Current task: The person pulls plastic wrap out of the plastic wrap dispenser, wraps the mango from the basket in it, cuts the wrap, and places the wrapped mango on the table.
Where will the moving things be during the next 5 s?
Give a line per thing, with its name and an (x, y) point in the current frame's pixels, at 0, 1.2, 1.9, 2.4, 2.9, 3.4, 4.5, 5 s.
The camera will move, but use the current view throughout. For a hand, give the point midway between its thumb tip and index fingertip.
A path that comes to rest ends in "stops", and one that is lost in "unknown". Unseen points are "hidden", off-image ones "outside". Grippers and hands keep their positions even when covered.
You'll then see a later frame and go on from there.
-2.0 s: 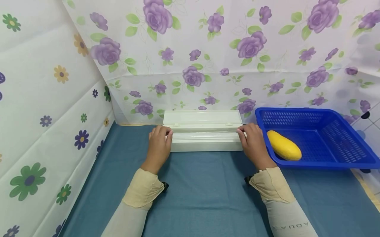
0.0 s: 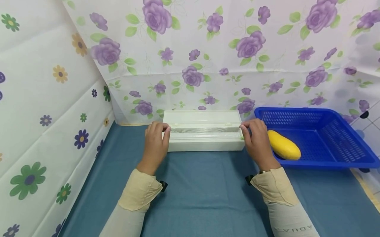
clear plastic wrap sheet: (205, 131) (205, 130) (205, 129) (205, 129) (205, 129) (205, 128) (207, 138) (208, 152)
left hand: (168, 128) (167, 126) (165, 126) (165, 126) (164, 126) (163, 126) (163, 140) (166, 162)
right hand: (238, 127) (242, 125) (244, 124) (245, 124) (247, 124) (250, 123) (255, 139) (255, 157)

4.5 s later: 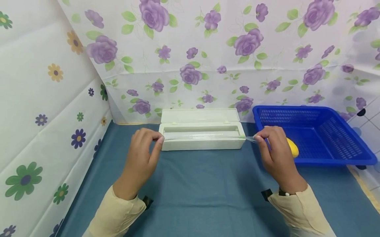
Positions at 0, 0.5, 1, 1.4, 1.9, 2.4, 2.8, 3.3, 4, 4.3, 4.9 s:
clear plastic wrap sheet: (205, 137) (207, 150) (205, 161) (205, 166) (205, 167) (205, 169) stops
left hand: (161, 139) (164, 161) (163, 175) (164, 183) (166, 186) (168, 188) (168, 192) (170, 194) (170, 191) (171, 189) (171, 183)
right hand: (253, 137) (253, 155) (249, 170) (245, 181) (241, 188) (238, 192) (237, 195) (237, 197) (244, 200) (246, 190) (256, 173)

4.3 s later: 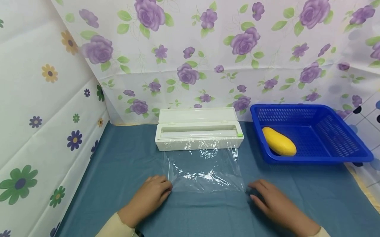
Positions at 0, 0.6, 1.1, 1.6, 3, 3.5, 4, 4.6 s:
yellow mango: (279, 142) (279, 142) (279, 142) (279, 142) (274, 138) stops
left hand: (169, 190) (170, 183) stops
right hand: (245, 189) (254, 172) (263, 160) (272, 148) (268, 135) stops

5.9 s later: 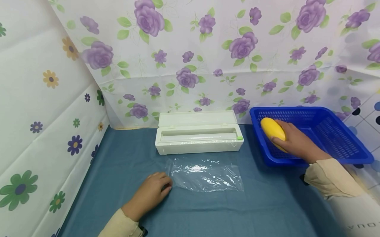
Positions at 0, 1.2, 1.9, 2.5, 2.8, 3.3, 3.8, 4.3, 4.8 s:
yellow mango: (274, 133) (250, 134) (231, 146) (221, 155) (216, 157) (207, 160) (201, 164) stops
right hand: (268, 129) (245, 134) (228, 147) (218, 156) (213, 157) (207, 160) (201, 163) stops

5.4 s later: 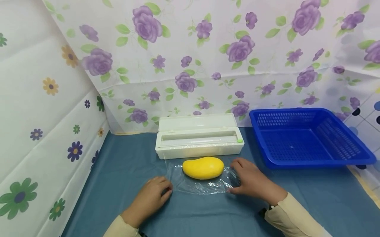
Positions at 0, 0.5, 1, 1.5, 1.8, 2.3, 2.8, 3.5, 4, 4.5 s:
clear plastic wrap sheet: (203, 182) (203, 182) (204, 182) (205, 179) (204, 174) (204, 170) (204, 167) (197, 167) (196, 166) (197, 164)
left hand: (171, 189) (171, 189) (171, 189) (170, 187) (169, 182) (169, 174) (168, 172) (168, 171) (168, 167) (198, 182)
right hand: (225, 178) (236, 189) (237, 187) (236, 180) (235, 174) (234, 168) (230, 162) (203, 166) (203, 163) (201, 160)

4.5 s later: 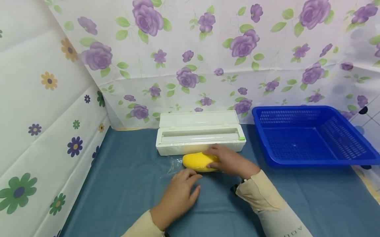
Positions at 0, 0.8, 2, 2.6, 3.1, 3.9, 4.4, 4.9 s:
yellow mango: (201, 162) (202, 159) (207, 151) (206, 147) (205, 148) (206, 144) stops
clear plastic wrap sheet: (197, 163) (200, 159) (206, 151) (206, 148) (205, 148) (206, 145) stops
left hand: (199, 179) (200, 172) (199, 152) (200, 147) stops
right hand: (202, 158) (203, 153) (210, 140) (201, 152) (207, 147) (208, 141) (200, 146) (206, 145)

